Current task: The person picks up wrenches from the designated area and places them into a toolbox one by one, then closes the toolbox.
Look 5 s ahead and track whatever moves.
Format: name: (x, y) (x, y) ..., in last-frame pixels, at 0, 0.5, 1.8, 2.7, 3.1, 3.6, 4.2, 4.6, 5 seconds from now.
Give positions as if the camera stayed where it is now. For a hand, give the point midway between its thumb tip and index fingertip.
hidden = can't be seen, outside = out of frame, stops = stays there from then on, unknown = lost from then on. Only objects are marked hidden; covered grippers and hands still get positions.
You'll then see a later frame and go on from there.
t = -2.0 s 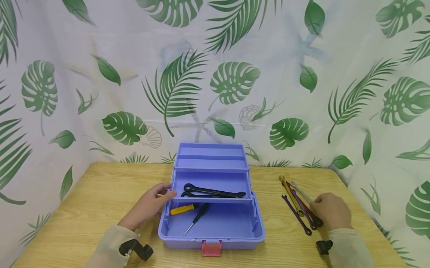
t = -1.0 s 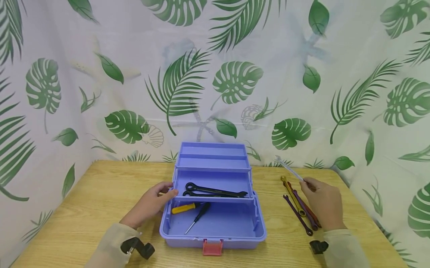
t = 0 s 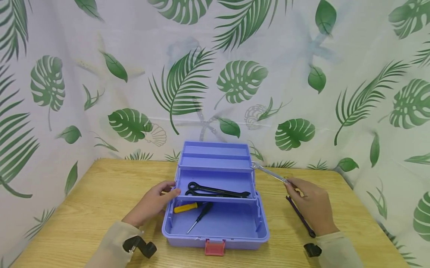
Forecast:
silver wrench: (271, 174) (268, 176) (254, 185) (225, 188) (220, 191) (221, 195) stops
right hand: (287, 179) (284, 180) (271, 186) (242, 184) (238, 186) (241, 187) (289, 181) (303, 203) (305, 213)

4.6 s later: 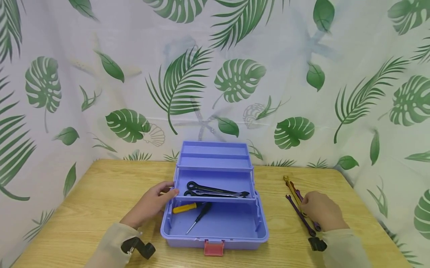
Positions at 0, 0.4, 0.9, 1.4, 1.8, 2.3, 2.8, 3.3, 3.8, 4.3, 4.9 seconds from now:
dark purple wrench: (300, 214) (300, 214) (304, 211) (305, 207) (302, 210) (301, 200) (297, 199) (294, 200) (293, 201) (280, 197) (276, 173)
right hand: (302, 202) (304, 212) (304, 210) (305, 209) (305, 212) (301, 197) (298, 202) (298, 204) (296, 205) (291, 199) (288, 178)

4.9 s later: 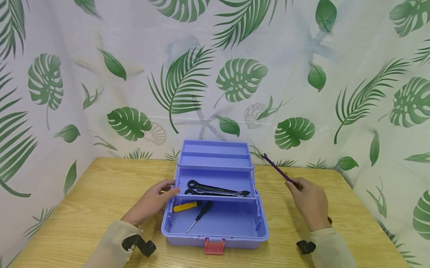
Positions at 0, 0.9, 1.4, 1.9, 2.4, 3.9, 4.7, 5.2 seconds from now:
dark purple wrench: (280, 171) (269, 174) (266, 175) (260, 178) (249, 183) (223, 185) stops
right hand: (288, 178) (280, 176) (278, 177) (271, 179) (260, 183) (242, 183) (287, 170) (301, 193)

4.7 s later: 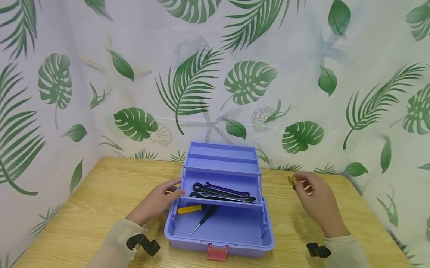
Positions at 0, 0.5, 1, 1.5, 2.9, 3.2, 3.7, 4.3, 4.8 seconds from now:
gold wrench: (294, 182) (294, 182) (294, 182) (306, 199) (304, 201) (302, 201) (303, 202) (301, 200) (299, 195)
right hand: (294, 175) (308, 198) (308, 208) (307, 212) (304, 211) (304, 211) (303, 211) (303, 211) (304, 202)

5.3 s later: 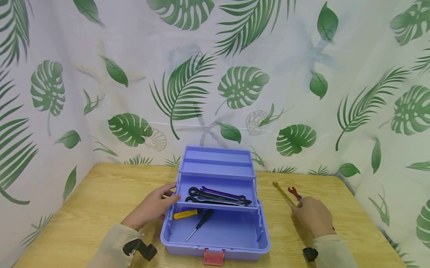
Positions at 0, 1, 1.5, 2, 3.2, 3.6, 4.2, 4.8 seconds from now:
gold wrench: (288, 198) (283, 197) (282, 174) (274, 173) (261, 181) (250, 187) (234, 188) (224, 187)
right hand: (295, 207) (293, 204) (291, 183) (289, 180) (276, 183) (266, 186) (251, 186) (243, 186)

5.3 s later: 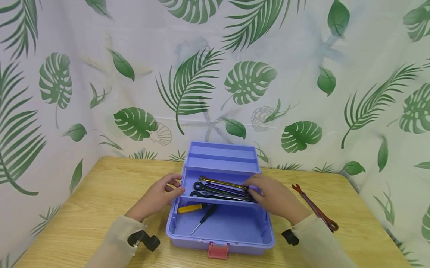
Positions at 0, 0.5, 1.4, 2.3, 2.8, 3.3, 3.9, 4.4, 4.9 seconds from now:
light purple wrench: (314, 208) (314, 208) (314, 208) (314, 209) (312, 209) (311, 203) (306, 202) stops
right hand: (252, 184) (292, 185) (324, 215) (318, 213) (318, 212) (314, 204) (313, 205) (309, 209) (308, 209)

